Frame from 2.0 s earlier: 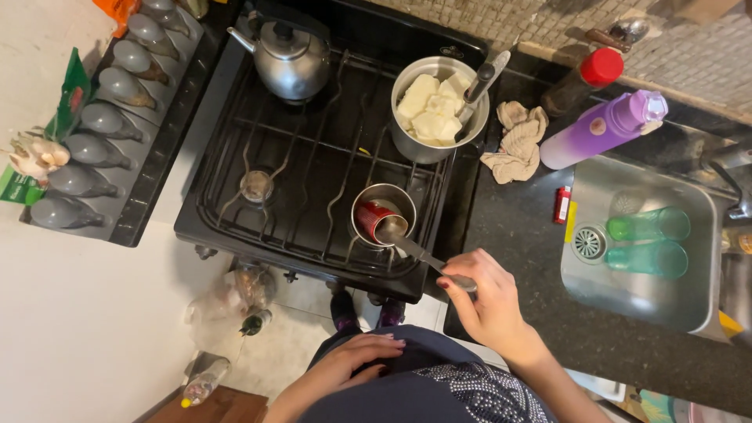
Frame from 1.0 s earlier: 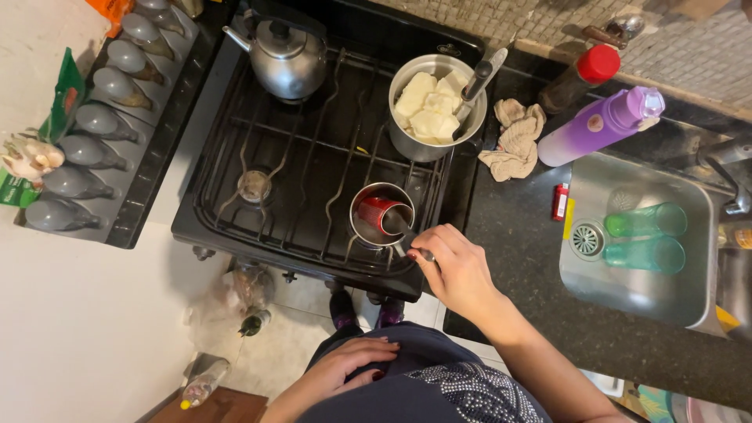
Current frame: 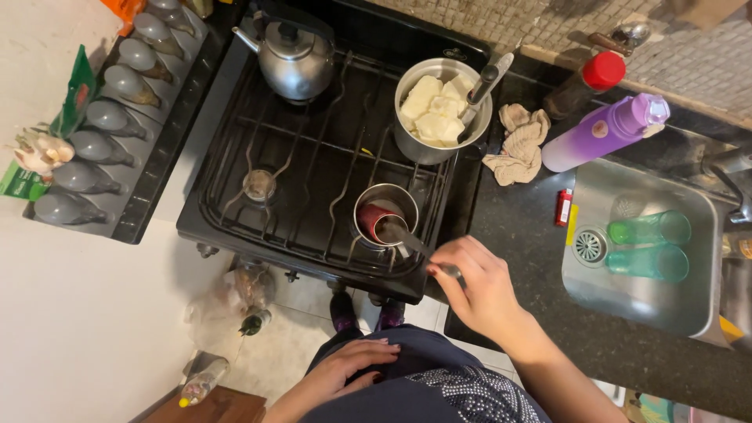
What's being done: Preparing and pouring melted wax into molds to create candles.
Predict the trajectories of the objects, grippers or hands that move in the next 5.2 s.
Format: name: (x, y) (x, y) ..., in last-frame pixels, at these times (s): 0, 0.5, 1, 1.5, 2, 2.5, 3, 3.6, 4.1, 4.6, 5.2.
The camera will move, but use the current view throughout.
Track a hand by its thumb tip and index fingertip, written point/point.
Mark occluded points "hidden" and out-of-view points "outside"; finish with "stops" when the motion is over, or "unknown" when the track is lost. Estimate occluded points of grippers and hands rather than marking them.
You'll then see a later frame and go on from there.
metal spoon: (417, 246) (425, 249) (415, 251) (412, 248) (427, 258) (427, 261) (434, 245) (408, 227) (407, 223) (426, 225) (427, 238)
left hand: (379, 377)/(393, 358) (378, 378)/(393, 358) (380, 378)/(392, 359) (381, 381)/(394, 361) (379, 383)/(392, 363) (378, 384)/(392, 365) (378, 383)/(393, 364) (373, 385)/(388, 363) (366, 375)/(377, 359) (383, 372)/(383, 367) (392, 375)/(389, 370)
right hand: (429, 270)/(439, 261) (439, 280)/(448, 270) (421, 276)/(428, 266) (416, 275)/(422, 267) (445, 294)/(452, 287) (444, 301)/(451, 295) (459, 273)/(467, 267) (420, 233)/(426, 224) (416, 228)/(423, 218) (440, 235)/(444, 226) (453, 260)/(454, 249)

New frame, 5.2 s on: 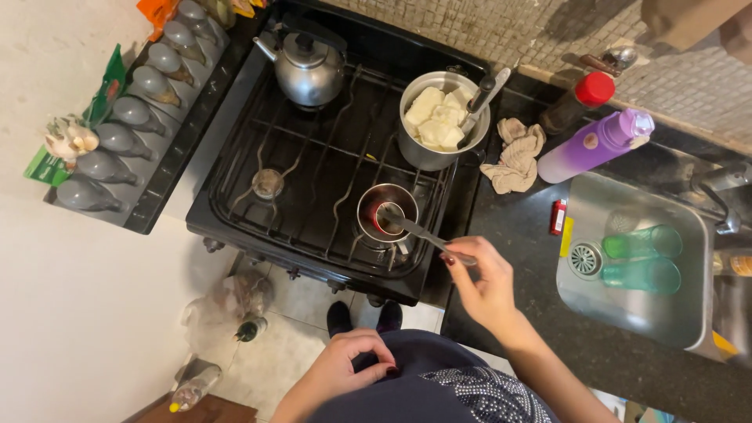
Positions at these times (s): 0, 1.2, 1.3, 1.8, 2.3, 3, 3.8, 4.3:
left hand: (389, 369)/(387, 364) (404, 379)/(403, 372) (405, 383)/(406, 376) outside outside outside outside outside
right hand: (452, 258)/(452, 247) (476, 303)/(508, 261) (494, 328)/(534, 292) outside outside unknown

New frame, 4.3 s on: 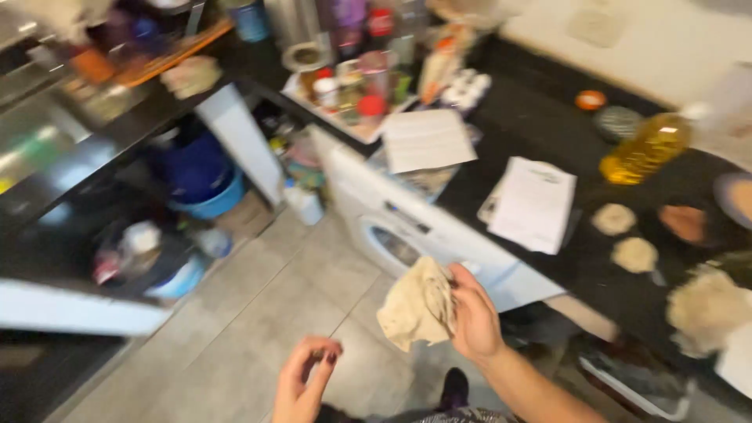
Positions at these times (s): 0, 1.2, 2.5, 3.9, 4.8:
small beige rag: (418, 305) outside outside outside outside
left hand: (330, 358)/(335, 350) outside outside outside outside
right hand: (457, 288)/(442, 269) outside outside outside outside

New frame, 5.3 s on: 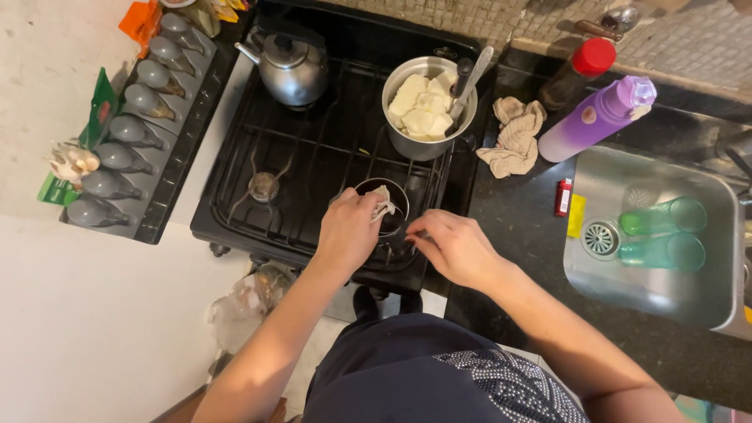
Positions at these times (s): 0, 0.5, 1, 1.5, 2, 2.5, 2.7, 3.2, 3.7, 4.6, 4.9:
small red can: (385, 216) (385, 215) (379, 217) (377, 212) (376, 214) (388, 214) (387, 213) (382, 214) (375, 210) (371, 208) (369, 207)
small beige rag: (381, 203) (371, 206) (279, 234) (277, 252) (324, 214) (375, 208) (373, 208) (345, 212) (236, 294) stops
left hand: (378, 216)/(380, 204) (371, 218)/(372, 206) (278, 247)/(276, 227) (274, 265)/(272, 247) (326, 227)/(323, 212) (372, 222)/(376, 213) (371, 223)/(375, 214) (339, 228)/(338, 210) (225, 309)/(217, 291) (231, 308)/(225, 291) (230, 308)/(225, 289)
right hand: (414, 241)/(417, 231) (410, 236)/(412, 227) (410, 237)/(411, 229) (409, 241)/(411, 234) (405, 247)/(407, 240) (410, 248)/(412, 239) (408, 247)/(410, 237) (413, 245)/(415, 237) (404, 255)/(405, 246) (410, 250)/(412, 242) (432, 266)/(436, 258)

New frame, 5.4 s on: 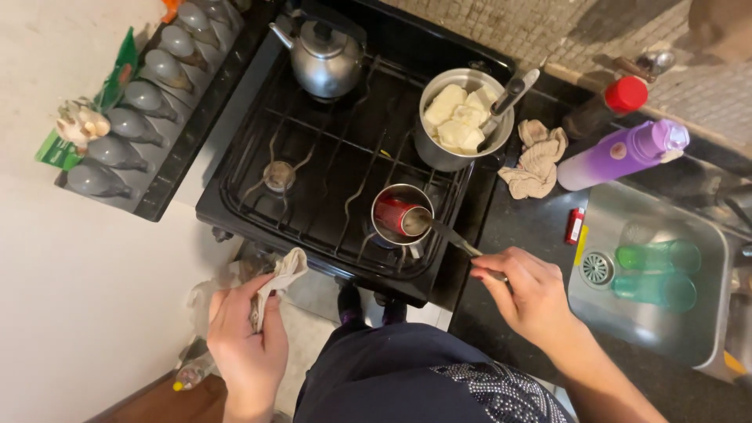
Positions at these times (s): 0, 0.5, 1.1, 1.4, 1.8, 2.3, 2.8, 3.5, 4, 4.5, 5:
metal spoon: (455, 239) (438, 216) (426, 213) (434, 226) (451, 236) (438, 226) (424, 219) (426, 242) (428, 224) (429, 231) (447, 238)
small beige rag: (280, 280) (297, 279) (307, 284) (319, 227) (415, 186) (411, 194) (407, 195) (318, 227) (283, 270) (382, 327) (387, 330)
left hand: (271, 294)/(268, 275) (288, 296)/(285, 277) (299, 301)/(296, 282) (311, 240)/(311, 223) (412, 187)/(409, 188) (407, 199)/(409, 188) (404, 200)/(402, 191) (306, 242)/(311, 220) (262, 277)/(269, 269) (370, 303)/(381, 304) (375, 305)/(382, 310)
right hand: (476, 275)/(483, 262) (451, 229)/(455, 218) (427, 213)/(434, 204) (441, 232)/(446, 224) (457, 247)/(461, 238) (444, 229)/(452, 223) (429, 193)/(445, 195) (432, 266)/(434, 255) (434, 240)/(435, 230) (447, 239)/(441, 230) (470, 248)/(466, 239)

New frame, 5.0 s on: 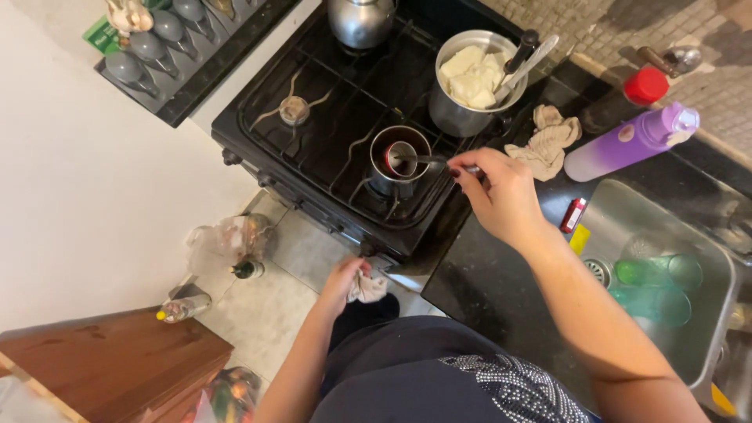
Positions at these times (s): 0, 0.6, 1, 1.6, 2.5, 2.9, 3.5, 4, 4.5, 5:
metal spoon: (436, 160) (423, 179) (392, 156) (375, 128) (375, 129) (376, 133) (308, 98) (215, 48) (223, 42) (216, 36)
small red can: (399, 157) (399, 157) (399, 157) (399, 157) (399, 157) (392, 151) (330, 102) (251, 50) (240, 27) (240, 27)
small steel pot with handle: (399, 157) (399, 157) (399, 157) (399, 157) (400, 155) (401, 152) (338, 102) (261, 54) (250, 38) (250, 38)
small beige rag: (368, 287) (407, 241) (379, 198) (342, 160) (344, 155) (346, 168) (282, 138) (188, 77) (192, 70) (189, 68)
left hand: (361, 260)/(367, 266) (426, 227)/(419, 198) (392, 191)/(400, 155) (353, 150)/(365, 137) (357, 143)/(368, 131) (357, 153)/(367, 144) (288, 129)/(300, 110) (202, 65)/(205, 52) (202, 54)/(209, 42) (197, 50)/(202, 37)
right hand: (458, 173)/(455, 163) (436, 199)/(435, 183) (393, 190)/(399, 178) (413, 213)/(425, 202) (396, 201)/(417, 196) (401, 200)/(416, 199) (352, 154)/(369, 149) (274, 109)/(289, 105) (373, 114)/(381, 103) (491, 135)/(505, 122)

